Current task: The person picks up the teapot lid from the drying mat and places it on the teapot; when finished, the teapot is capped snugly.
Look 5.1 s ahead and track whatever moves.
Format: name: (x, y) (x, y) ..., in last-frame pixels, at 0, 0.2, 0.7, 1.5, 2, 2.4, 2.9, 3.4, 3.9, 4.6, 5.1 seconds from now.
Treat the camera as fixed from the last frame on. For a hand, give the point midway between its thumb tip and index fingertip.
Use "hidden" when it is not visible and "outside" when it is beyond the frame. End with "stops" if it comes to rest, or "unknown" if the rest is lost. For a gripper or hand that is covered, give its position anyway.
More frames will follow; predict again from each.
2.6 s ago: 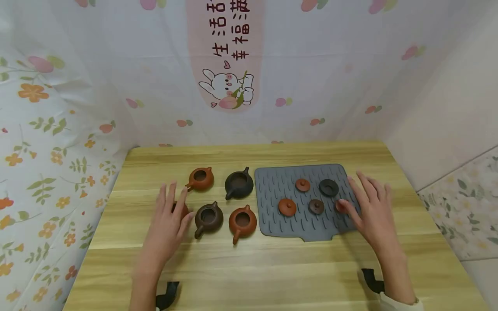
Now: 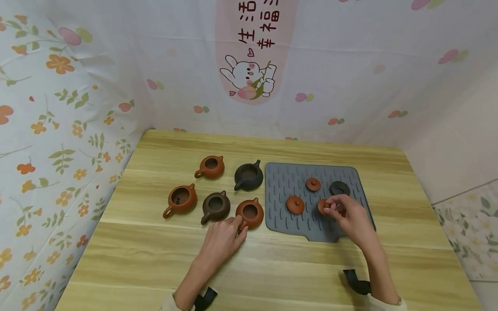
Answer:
red clay teapot lid: (325, 207) (317, 207) (300, 209) (279, 208) (266, 208) (261, 208) (256, 208) (253, 209) (251, 210) stops
right hand: (331, 208) (322, 208) (303, 210) (283, 211) (269, 210) (264, 208) (257, 208) (255, 208) stops

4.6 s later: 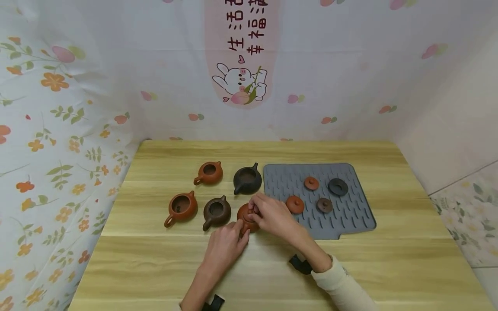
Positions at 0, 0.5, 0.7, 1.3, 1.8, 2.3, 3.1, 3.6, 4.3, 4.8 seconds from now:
dark brown teapot lid: (324, 206) (324, 206) (324, 206) (324, 206) (324, 205) (324, 206) (324, 206) (320, 205) (302, 207) (290, 206)
left hand: (247, 232) (248, 233) (241, 230) (208, 221) (211, 227) stops
right hand: (253, 214) (254, 213) (270, 206) (329, 203) (329, 205) (330, 207) (329, 207) (326, 205) (307, 208) (294, 208)

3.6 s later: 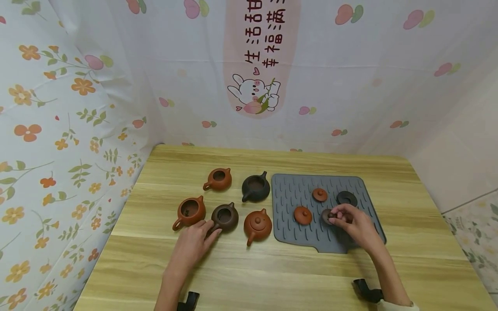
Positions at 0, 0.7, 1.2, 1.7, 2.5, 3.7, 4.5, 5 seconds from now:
dark brown teapot lid: (329, 217) (311, 218) (299, 216) (283, 219) (262, 218) (240, 215) (227, 216) (225, 216)
right hand: (334, 218) (315, 219) (302, 219) (287, 220) (265, 219) (242, 217) (230, 216) (228, 218)

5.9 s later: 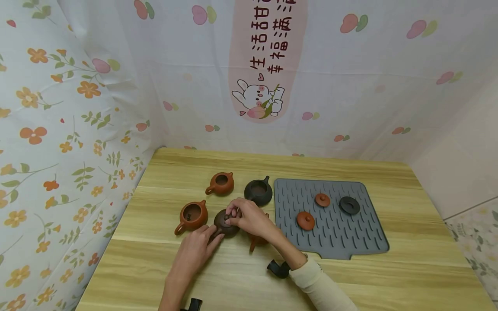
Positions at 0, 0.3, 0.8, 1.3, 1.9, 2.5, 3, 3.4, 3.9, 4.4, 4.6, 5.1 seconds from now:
large red clay teapot lid: (306, 221) (306, 221) (306, 221) (306, 221) (306, 222) (305, 221) (304, 221) (295, 214) (275, 216) (256, 215) (250, 216) (240, 215)
left hand: (222, 238) (222, 237) (220, 239) (178, 228) (186, 231) stops
right hand: (229, 220) (229, 220) (236, 215) (294, 206) (314, 223) (312, 222) (309, 221) (300, 214) (280, 216) (261, 216) (254, 216) (244, 215)

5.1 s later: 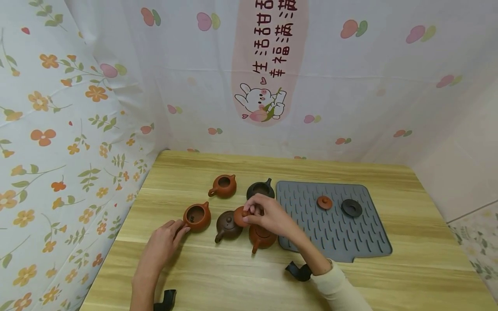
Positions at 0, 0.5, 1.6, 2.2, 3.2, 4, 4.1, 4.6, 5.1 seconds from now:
large red clay teapot lid: (243, 216) (237, 216) (222, 217) (217, 216) (207, 212) (200, 213) (200, 213) (197, 213) (196, 215)
right hand: (247, 217) (241, 217) (225, 218) (219, 216) (209, 211) (201, 213) (201, 213) (199, 213) (196, 214)

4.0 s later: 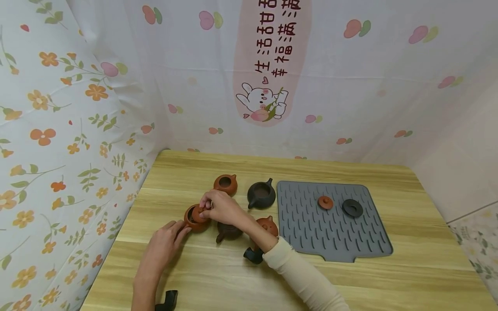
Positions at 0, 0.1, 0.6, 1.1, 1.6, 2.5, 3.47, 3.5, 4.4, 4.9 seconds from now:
left hand: (191, 230) (191, 230) (191, 230) (190, 231) (191, 230) (190, 232) (241, 200) (243, 199) (256, 200) (256, 202)
right hand: (202, 213) (202, 214) (200, 214) (197, 214) (196, 214) (202, 211) (354, 203) (357, 202) (359, 209) (358, 209)

